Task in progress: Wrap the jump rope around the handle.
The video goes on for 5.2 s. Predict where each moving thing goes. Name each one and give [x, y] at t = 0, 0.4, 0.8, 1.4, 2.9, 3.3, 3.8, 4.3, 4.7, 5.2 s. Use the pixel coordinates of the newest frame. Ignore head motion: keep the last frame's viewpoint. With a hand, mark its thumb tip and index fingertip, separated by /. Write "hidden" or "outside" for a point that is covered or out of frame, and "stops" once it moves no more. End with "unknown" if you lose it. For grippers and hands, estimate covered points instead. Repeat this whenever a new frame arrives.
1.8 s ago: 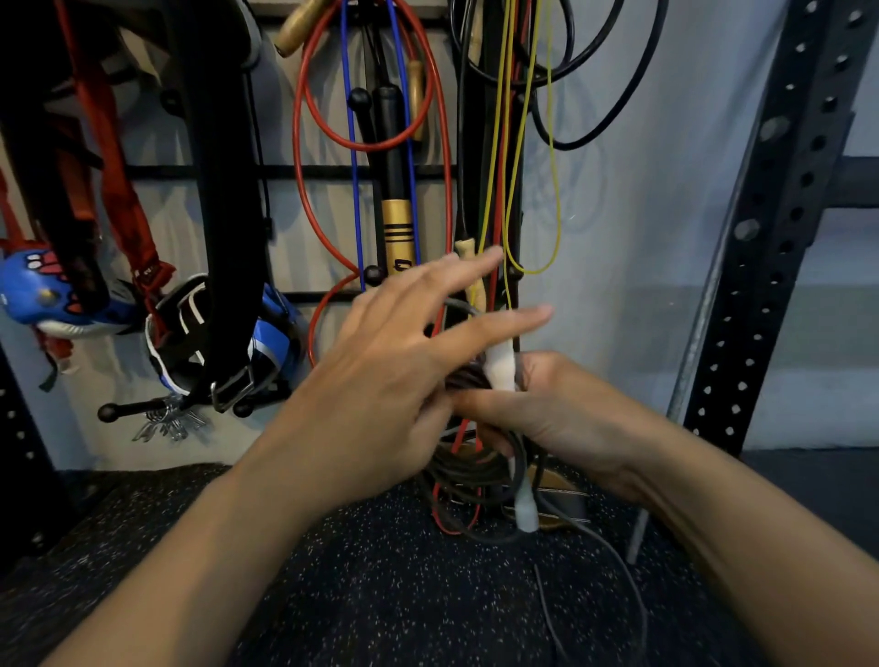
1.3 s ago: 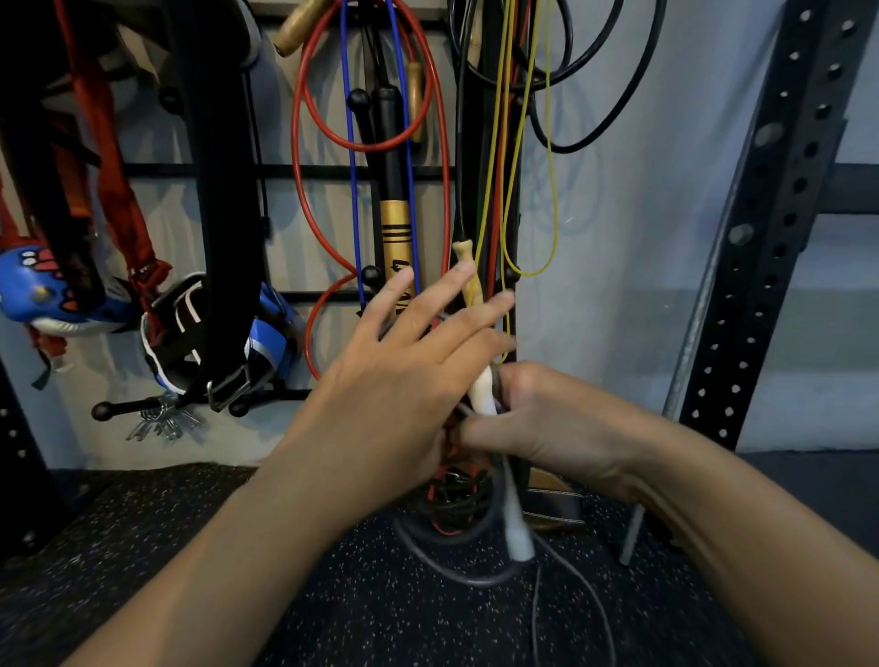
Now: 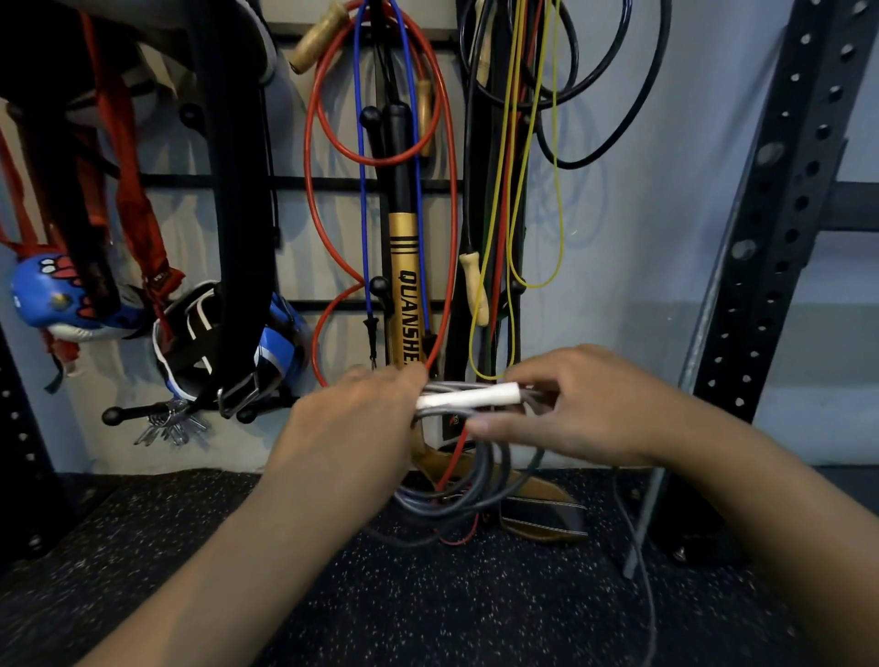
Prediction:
gray jump rope with white handle: [461, 451] [433, 427] [442, 429] [435, 391] [427, 349] [444, 360] [462, 473] [453, 495] [447, 435] [452, 400]
left hand: [408, 391]/[425, 377] [381, 394]/[374, 398] [387, 387]/[387, 380] [379, 358]/[380, 379] [408, 362]/[443, 362] [448, 374]/[447, 364] [495, 461]/[538, 343] [520, 470]/[498, 436] [468, 379]/[467, 364] [435, 342]/[445, 345]
right hand: [463, 424]/[520, 427] [502, 354]/[487, 377] [528, 334]/[505, 366] [487, 356]/[437, 394] [415, 396]/[407, 383] [455, 390]/[452, 402] [469, 457]/[486, 445] [449, 369]/[476, 361] [474, 339]/[464, 364] [477, 369]/[467, 397]

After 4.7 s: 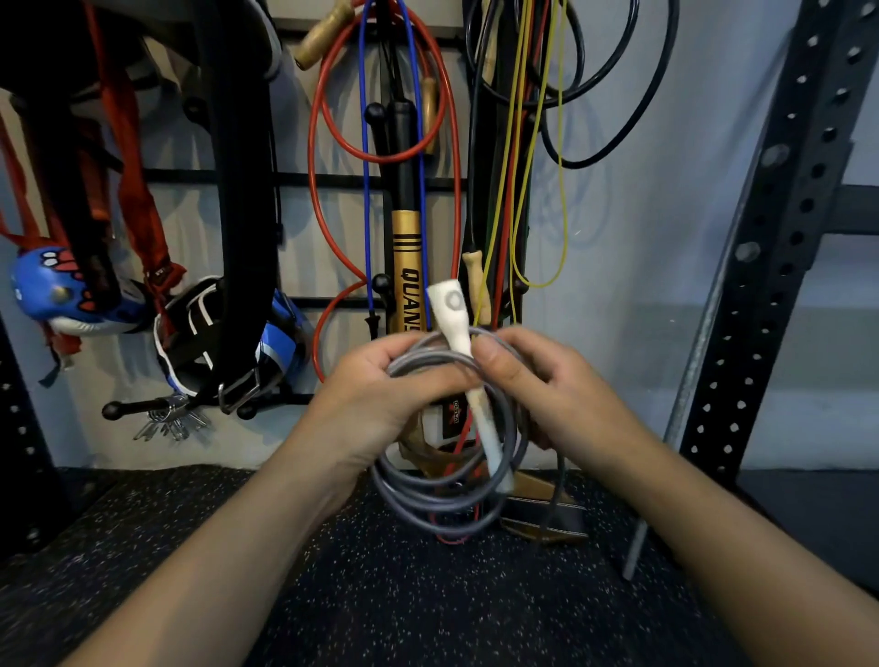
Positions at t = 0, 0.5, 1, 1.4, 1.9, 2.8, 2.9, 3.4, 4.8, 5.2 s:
gray jump rope with white handle: [450, 432] [456, 397] [467, 429] [481, 447] [475, 483] [461, 373] [457, 375] [491, 366] [453, 525] [469, 480]
left hand: [473, 376]/[472, 361] [440, 338]/[449, 341] [460, 406]/[399, 307] [437, 355]/[343, 170] [457, 464]/[457, 444] [427, 345]/[449, 356] [421, 347]/[455, 362] [481, 380]/[496, 378] [541, 504]/[520, 464] [511, 419]/[494, 416]
right hand: [480, 336]/[468, 362] [481, 366]/[471, 395] [481, 396]/[471, 401] [484, 412]/[489, 423] [465, 453]/[472, 458] [485, 364]/[467, 367] [473, 364]/[461, 380] [483, 389]/[481, 424] [516, 325]/[509, 364] [544, 303]/[520, 367]

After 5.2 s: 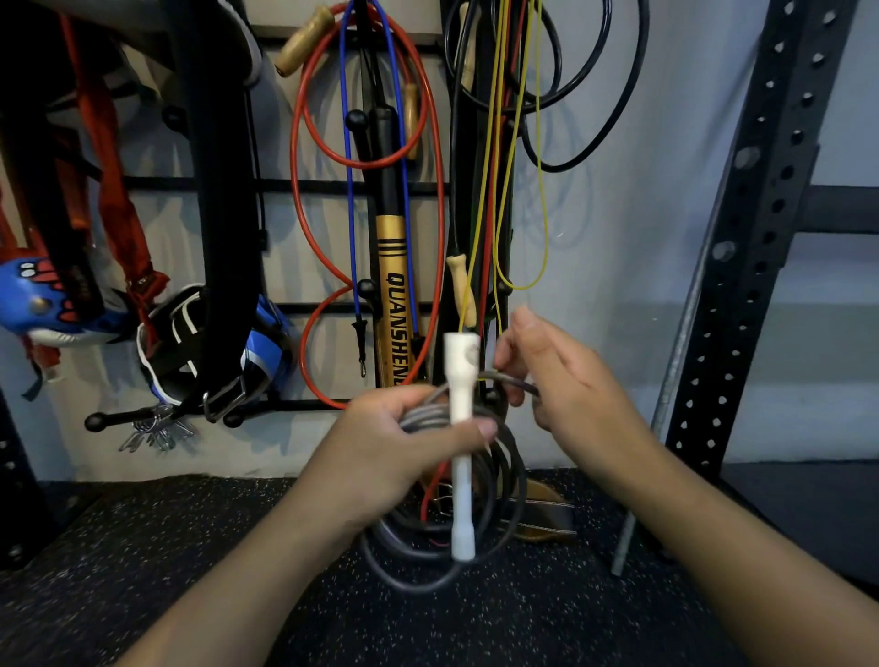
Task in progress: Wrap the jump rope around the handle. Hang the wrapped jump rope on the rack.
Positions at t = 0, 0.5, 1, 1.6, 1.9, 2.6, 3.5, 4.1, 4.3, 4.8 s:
gray jump rope with white handle: [448, 481] [454, 434] [491, 446] [467, 466] [445, 453] [405, 85] outside outside outside outside
left hand: [488, 420]/[472, 418] [411, 358]/[425, 386] [425, 382]/[386, 299] [453, 460]/[465, 410] [422, 411]/[431, 398] outside outside outside outside outside
right hand: [517, 307]/[497, 369] [452, 387]/[454, 391] [475, 395]/[474, 399] [437, 382]/[450, 398] [435, 395]/[429, 385] outside/[421, 15] outside outside outside outside

